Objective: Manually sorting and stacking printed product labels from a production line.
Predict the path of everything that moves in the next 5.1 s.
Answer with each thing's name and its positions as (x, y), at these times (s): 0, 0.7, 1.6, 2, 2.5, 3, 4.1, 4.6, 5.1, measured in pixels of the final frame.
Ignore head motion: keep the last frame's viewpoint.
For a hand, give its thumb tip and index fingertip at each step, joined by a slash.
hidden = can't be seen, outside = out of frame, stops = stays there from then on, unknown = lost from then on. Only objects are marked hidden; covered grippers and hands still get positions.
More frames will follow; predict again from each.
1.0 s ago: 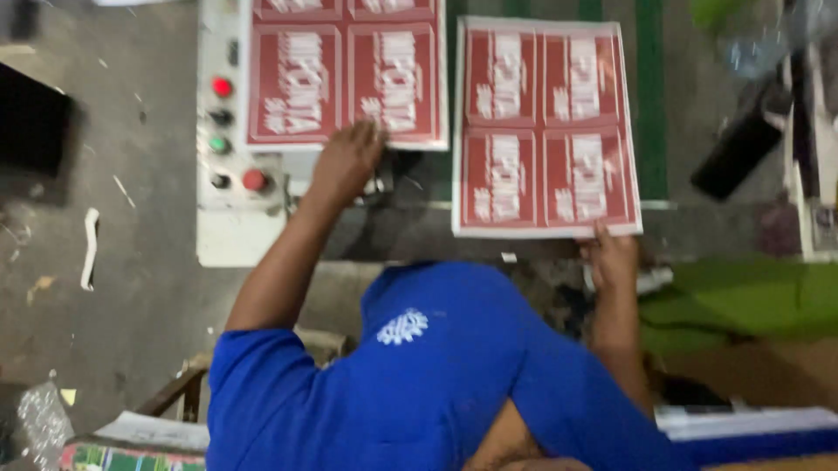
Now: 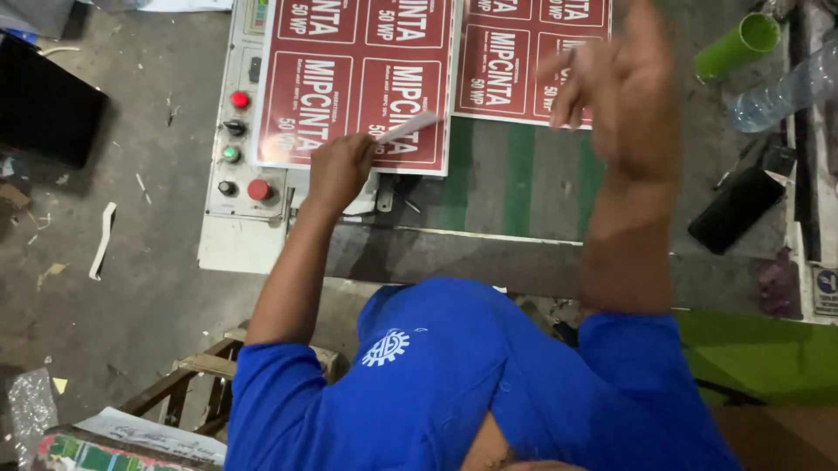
red printed label sheet: (357, 72) (510, 142) (565, 77) (604, 47) (604, 47) hidden hidden hidden hidden
red printed label sheet: hidden (353, 73) (385, 68) (412, 77) (497, 136) (558, 146) (592, 61) hidden hidden
red printed label sheet: hidden hidden hidden (360, 90) (360, 90) (429, 77) (463, 116) (553, 141) (563, 134)
red printed label sheet: hidden hidden hidden hidden hidden hidden (318, 81) (318, 81) (384, 86)
left hand: (373, 146)/(370, 147) (444, 203)/(447, 199) (395, 176)/(396, 173) (442, 202)/(444, 186) (441, 197)/(439, 184) (397, 168)/(392, 170) (486, 232)/(486, 215) (418, 201)/(410, 174) (404, 167)/(395, 169)
right hand: (568, 54)/(583, 12) (557, 242)/(552, 237) (590, 153)/(584, 154) (532, 206)/(527, 194) (565, 230)/(564, 231) (591, 243)/(592, 238) (502, 223)/(496, 211) (597, 246)/(595, 241) (593, 224)/(591, 223)

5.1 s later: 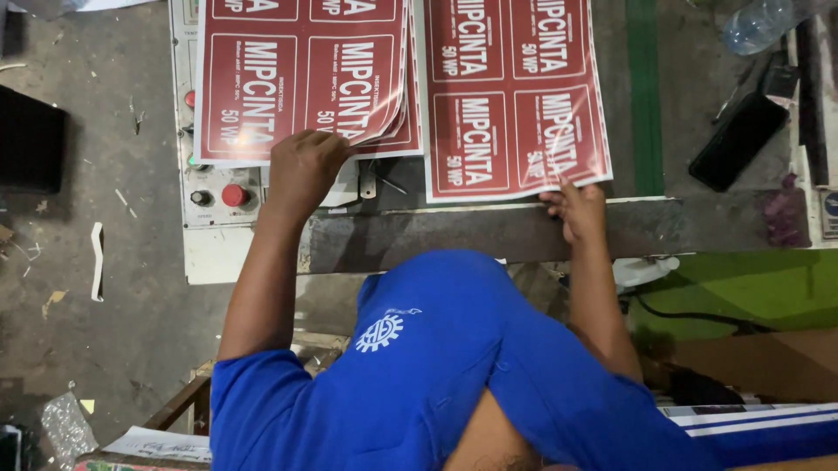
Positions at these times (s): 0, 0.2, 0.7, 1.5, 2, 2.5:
red printed label sheet: (512, 86) (508, 65) (517, 36) hidden hidden hidden
red printed label sheet: (304, 63) (303, 61) (339, 66) (527, 116) (512, 88) (503, 37)
red printed label sheet: hidden hidden (214, 93) (307, 59) (313, 65) (310, 52)
left hand: (347, 147)/(338, 151) (342, 148)/(338, 140) (413, 183)/(414, 164) (350, 162)/(349, 146) (348, 144)/(338, 138) (362, 156)/(366, 137)
right hand: (563, 177)/(562, 176) (563, 146)/(559, 147) (484, 183)/(477, 171) (601, 214)/(597, 209) (579, 174)/(576, 175) (544, 177)/(541, 166)

